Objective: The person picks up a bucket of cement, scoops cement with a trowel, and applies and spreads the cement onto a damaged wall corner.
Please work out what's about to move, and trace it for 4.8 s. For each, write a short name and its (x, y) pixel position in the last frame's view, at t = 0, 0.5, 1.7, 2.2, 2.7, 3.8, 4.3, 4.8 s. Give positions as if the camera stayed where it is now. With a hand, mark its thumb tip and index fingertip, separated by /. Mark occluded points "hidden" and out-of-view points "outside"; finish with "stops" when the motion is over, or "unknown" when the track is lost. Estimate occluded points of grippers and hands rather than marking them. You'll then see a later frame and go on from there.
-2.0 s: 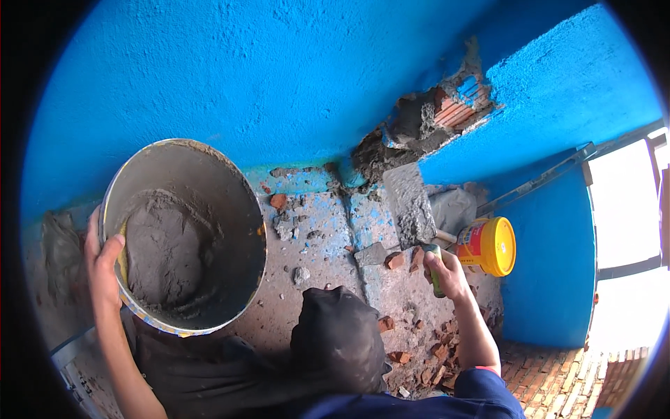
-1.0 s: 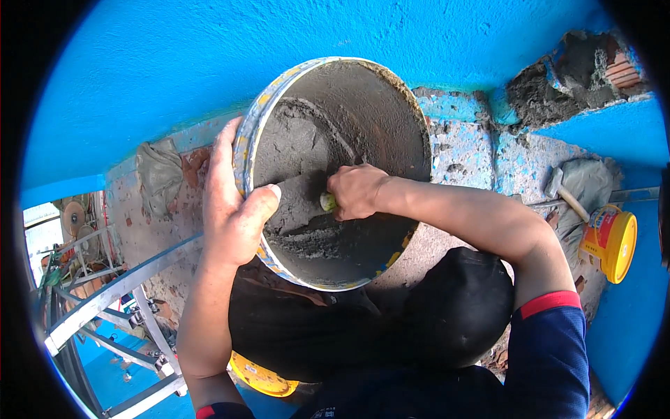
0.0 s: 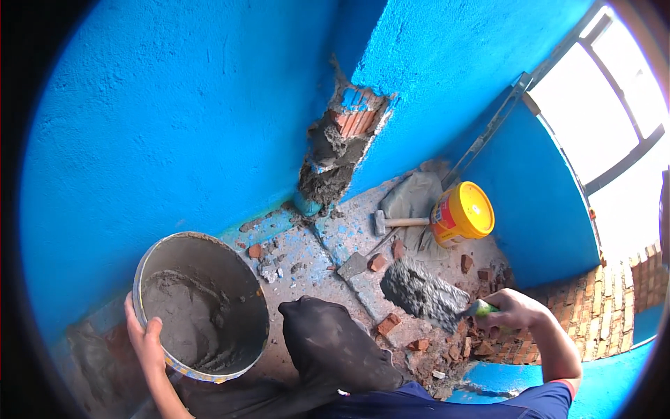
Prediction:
green-handled trowel: (438, 299) (431, 146) (428, 163) (226, 275) (198, 304) (228, 298) (363, 227) (381, 132)
left hand: (154, 324)/(133, 291) (153, 321)/(134, 287) (156, 314)/(137, 283) (157, 308)/(136, 279) (171, 325)/(145, 286) (167, 307)/(147, 283) (168, 303)/(145, 280) (164, 307)/(142, 283)
right hand: (482, 322)/(479, 319) (465, 130)/(472, 147) (481, 209)/(466, 209) (292, 289)/(282, 272) (220, 290)/(220, 284) (263, 303)/(257, 290) (388, 247)/(393, 238) (411, 171)/(409, 166)

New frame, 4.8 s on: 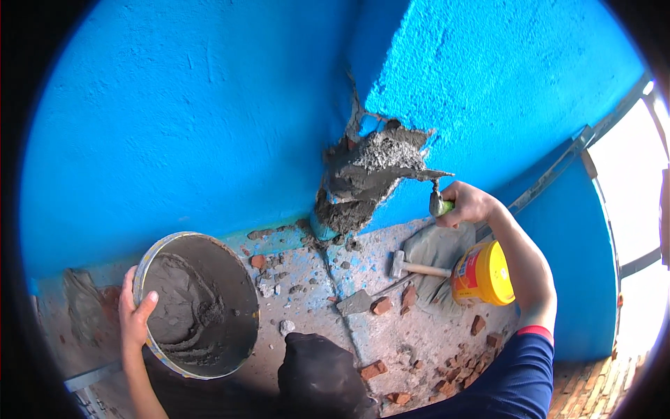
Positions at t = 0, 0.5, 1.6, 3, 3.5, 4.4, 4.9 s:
cement bucket with patterned rim: (196, 305) (200, 297) (192, 295) (194, 305) (200, 305) (185, 306) (177, 308)
green-handled trowel: (419, 175) (447, 138) (241, 274) (220, 335) (359, 304) (361, 344) (295, 367)
left hand: (153, 295)/(140, 265) (157, 286)/(142, 261) (164, 274)/(149, 253) (173, 296)/(154, 263) (168, 291)/(152, 262) (150, 295)/(136, 266) (145, 295)/(132, 267)
right hand: (440, 226)/(440, 219) (473, 199)/(473, 191) (285, 320)/(296, 306) (259, 347)/(260, 341) (393, 356)/(393, 345) (406, 399)/(404, 390) outside

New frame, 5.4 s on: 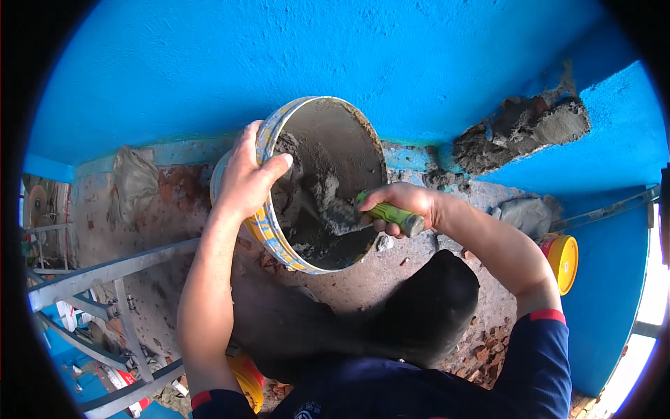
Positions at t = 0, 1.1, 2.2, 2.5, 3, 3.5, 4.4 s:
cement bucket with patterned rim: (312, 184) (324, 190) (300, 194) (303, 193) (304, 196) (302, 193) (315, 192)
green-handled trowel: (343, 215) (281, 182) (465, 286) (579, 138) (526, 156) (462, 233) (448, 203)
left hand: (284, 157)/(267, 124) (284, 172)/(266, 128) (242, 158)/(238, 140) (250, 157)/(244, 137) (251, 159)/(243, 138) (245, 161)/(241, 139) (262, 159)/(255, 136)
right hand: (365, 202)/(373, 216) (287, 201)/(290, 197) (540, 296)/(510, 290) (609, 205)/(592, 211) (519, 215)/(532, 208) (454, 269)/(456, 272) (460, 246)/(462, 244)

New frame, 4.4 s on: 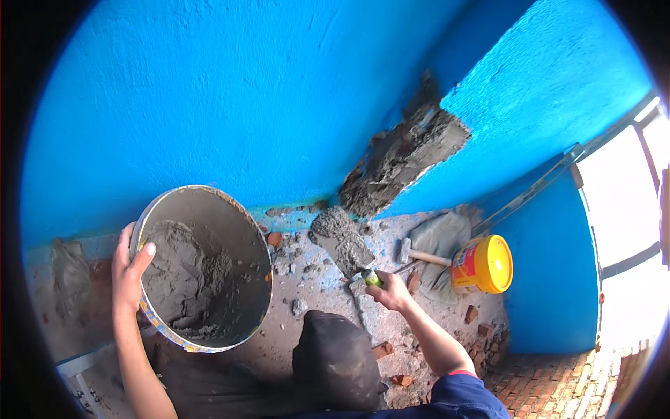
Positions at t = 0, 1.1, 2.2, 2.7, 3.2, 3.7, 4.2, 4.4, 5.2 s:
green-handled trowel: (348, 249) (381, 217) (415, 146) (311, 318) (392, 236) (384, 262) (359, 268) (358, 263) (395, 255)
right hand: (371, 287)/(374, 285) (406, 269)/(406, 268) (404, 194)/(414, 212) (398, 380)/(384, 362) (440, 271)/(427, 281) (395, 296)/(399, 297) (366, 295)/(366, 300) (363, 291)/(362, 297) (415, 303)/(415, 299)

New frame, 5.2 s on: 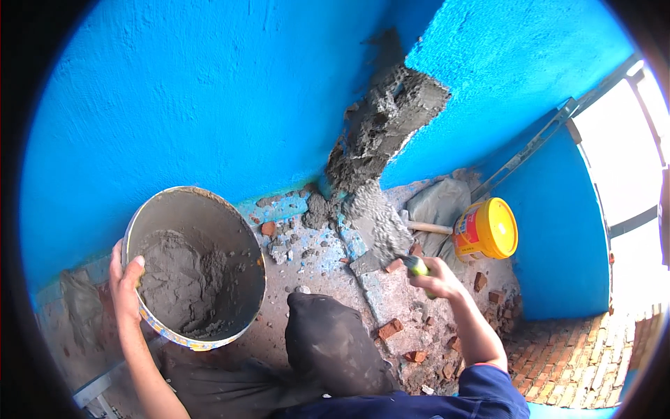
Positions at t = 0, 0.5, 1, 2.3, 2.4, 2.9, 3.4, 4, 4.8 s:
cement bucket with patterned rim: (195, 268) (200, 263) (195, 269) (195, 267) (197, 266) (195, 269) (205, 278) (212, 271) (211, 274)
green-handled trowel: (385, 233) (499, 208) (460, 178) (457, 110) (468, 102) (401, 180) (221, 235) (239, 286) (435, 172)
left hand: (135, 260)/(130, 236) (139, 256)/(135, 232) (142, 259)/(133, 234) (139, 259)/(133, 235) (139, 259)/(134, 235) (148, 256)/(139, 232) (179, 268)/(155, 236) (200, 259)/(170, 227) (188, 259)/(162, 231)
right hand: (412, 281)/(412, 276) (514, 231)/(503, 232) (478, 241)/(478, 237) (462, 159)/(467, 150) (468, 152)/(472, 141) (400, 208)/(409, 200) (250, 260)/(249, 256) (282, 288)/(282, 283) (490, 202)/(484, 215)

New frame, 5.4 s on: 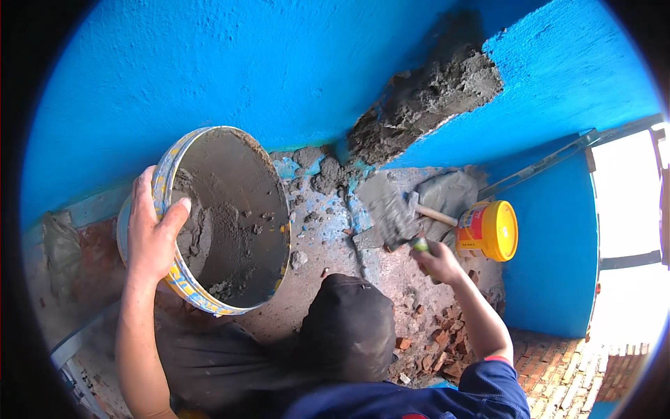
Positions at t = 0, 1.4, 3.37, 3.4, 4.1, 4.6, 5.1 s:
cement bucket with patterned rim: (213, 220) (205, 224) (194, 221) (194, 222) (195, 220) (186, 224) (191, 222)
green-handled trowel: (393, 217) (344, 244) (330, 231) (328, 234) (342, 213) (276, 190) (322, 191)
left hand: (180, 203)/(159, 168) (163, 195)/(151, 168) (137, 203)/(134, 174) (139, 203)/(136, 173) (133, 204)/(129, 176) (112, 214)/(112, 186) (118, 210)/(120, 181)
right hand: (413, 256)/(417, 259) (392, 267)/(388, 263) (370, 249)/(369, 246) (378, 247)/(374, 244) (367, 234)/(368, 245) (294, 206)/(297, 213) (334, 217)/(337, 224)

